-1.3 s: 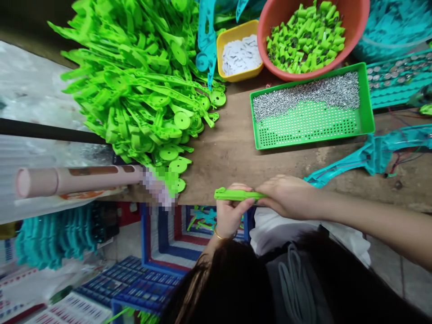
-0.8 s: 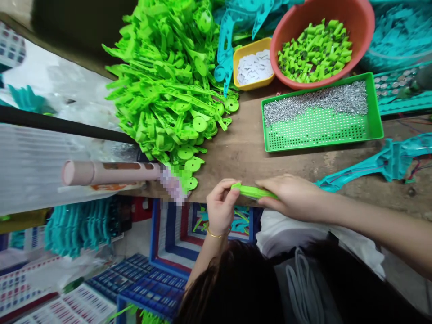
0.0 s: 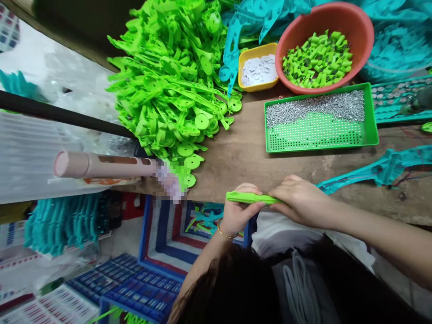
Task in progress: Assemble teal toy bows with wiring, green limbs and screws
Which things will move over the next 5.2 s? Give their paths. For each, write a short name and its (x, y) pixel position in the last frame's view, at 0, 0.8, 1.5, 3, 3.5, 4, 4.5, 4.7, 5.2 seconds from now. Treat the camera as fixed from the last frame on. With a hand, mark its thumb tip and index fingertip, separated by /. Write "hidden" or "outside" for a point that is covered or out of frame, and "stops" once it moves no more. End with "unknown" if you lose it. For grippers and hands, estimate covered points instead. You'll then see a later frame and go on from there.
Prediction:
green bow limb with clear insert: (260, 199) (258, 200) (257, 198) (233, 171) stops
teal bow body: (387, 167) (387, 167) (387, 167) (316, 181) (321, 184) (320, 179) stops
thin red LED wire: (413, 176) (413, 176) (413, 176) (411, 163) outside hidden hidden hidden hidden
left hand: (266, 203)/(263, 197) (277, 206)/(271, 199) (270, 206)/(262, 196) (238, 192)/(235, 196) (302, 198)/(304, 185) (301, 196)/(304, 180) (415, 181)/(415, 166) outside outside
right hand: (269, 208)/(272, 204) (275, 199)/(278, 204) (266, 198)/(266, 202) outside outside unknown

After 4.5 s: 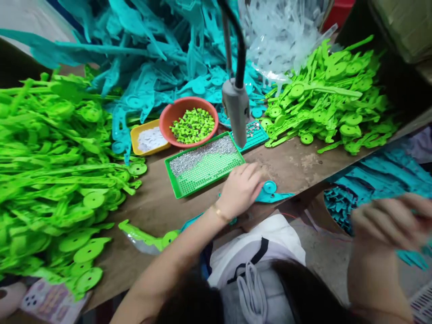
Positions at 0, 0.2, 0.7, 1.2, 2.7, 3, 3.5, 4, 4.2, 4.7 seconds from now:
green bow limb half: hidden hidden (294, 145) (300, 171) (281, 170) (282, 168) (284, 161) stops
thin red LED wire: hidden hidden hidden hidden (284, 177) (287, 175) (286, 162) stops
left hand: (262, 183)/(262, 174) (284, 136)/(284, 134) (280, 124)/(283, 125) (294, 181)/(304, 166) (290, 175)/(285, 180) (285, 171)/(282, 176) (284, 167)/(285, 168) stops

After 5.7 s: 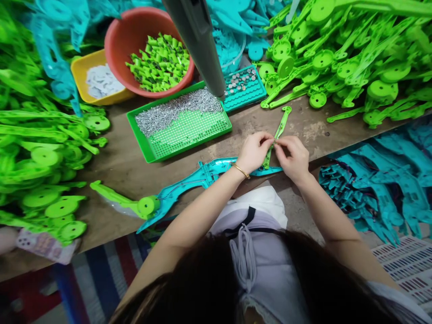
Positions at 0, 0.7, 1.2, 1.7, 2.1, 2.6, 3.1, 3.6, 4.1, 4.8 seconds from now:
thin red LED wire: (275, 142) (274, 142) (274, 144) (274, 144) (272, 143) (272, 142) (275, 142) (277, 137) stops
left hand: (272, 141)/(275, 143) (270, 148)/(270, 146) (268, 152)/(271, 147) (268, 152)/(272, 146) (268, 154)/(271, 148) (267, 155)/(271, 148) (267, 155)/(269, 151) (272, 152)/(276, 142) stops
right hand: (276, 147)/(273, 144) (276, 145)/(273, 144) (276, 146)/(274, 146) (276, 144)/(275, 146) (275, 144)/(275, 143) (272, 145)/(272, 141) (278, 140)/(277, 141) (279, 138)/(279, 137) (285, 134)/(281, 130) (281, 132)/(281, 131)

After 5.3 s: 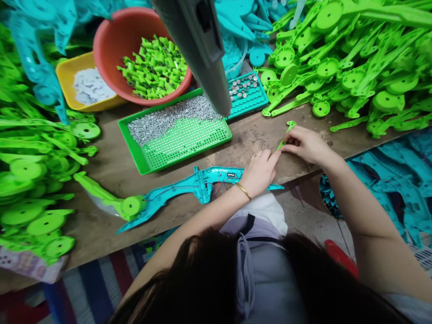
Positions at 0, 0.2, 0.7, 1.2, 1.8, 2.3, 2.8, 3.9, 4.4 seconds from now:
green bow limb half: (281, 146) (279, 147) (280, 148) (280, 148) (280, 148) (280, 148) (281, 148) (278, 154) (278, 155)
thin red LED wire: (281, 147) (279, 148) (280, 149) (280, 149) (280, 149) (281, 149) (282, 148) (278, 155) (269, 164)
left hand: (271, 165)/(279, 152) (271, 168)/(277, 155) (271, 168)/(278, 155) (272, 167)/(279, 155) (272, 168)/(279, 154) (273, 168)/(280, 152) (273, 169)/(280, 153) (268, 176)/(270, 160) (260, 176)/(258, 171)
right hand: (280, 148)/(285, 144) (280, 149)/(284, 146) (285, 152)/(281, 148) (284, 151)/(279, 147) (285, 155)/(281, 150) (285, 153)/(281, 146) (285, 147)/(285, 146) (285, 153)/(284, 146) (274, 165)/(271, 162)

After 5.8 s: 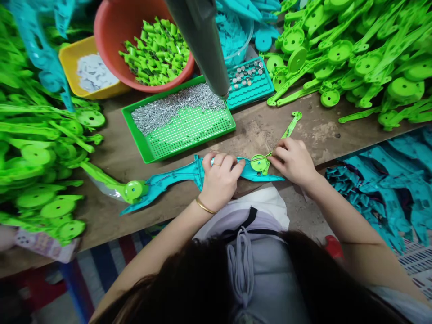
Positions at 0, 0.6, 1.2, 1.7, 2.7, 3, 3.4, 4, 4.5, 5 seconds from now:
clear curved plastic insert: hidden hidden hidden hidden hidden hidden hidden (381, 41) (270, 154) (272, 151)
thin red LED wire: (262, 159) (244, 162) (241, 160) (240, 161) (238, 163) hidden hidden hidden hidden hidden
left hand: (238, 167)/(246, 164) (234, 164)/(243, 167) (229, 162)/(237, 167) (231, 163)/(238, 167) (233, 177)/(235, 172) (225, 174)/(234, 169) (226, 174)/(233, 168) (257, 184)/(257, 166) (268, 185)/(263, 164) (266, 189)/(263, 163)
right hand: (269, 158)/(274, 158) (247, 167)/(246, 165) (242, 165)/(242, 165) (241, 166)/(241, 167) (241, 172)/(241, 171) (245, 154)/(244, 148) outside (357, 85)/(343, 86) (269, 160)/(268, 156) (273, 157)/(274, 152)

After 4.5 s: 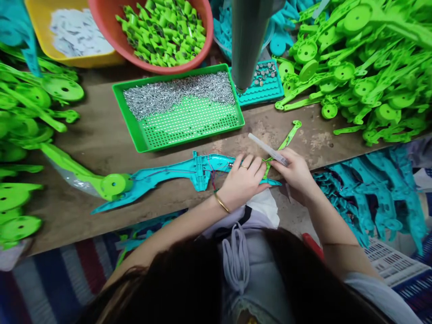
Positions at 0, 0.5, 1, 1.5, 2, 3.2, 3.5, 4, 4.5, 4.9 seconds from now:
clear curved plastic insert: (275, 156) (279, 153) (292, 155) (283, 153) (285, 152) stops
right hand: (272, 161)/(270, 158) (277, 159)/(277, 154) (288, 158)/(286, 156) (278, 158)/(285, 164) (293, 127)/(299, 124) (304, 107)/(301, 102) (304, 83)/(310, 61) (375, 27)/(382, 19) (409, 28)/(400, 19) (416, 23)/outside

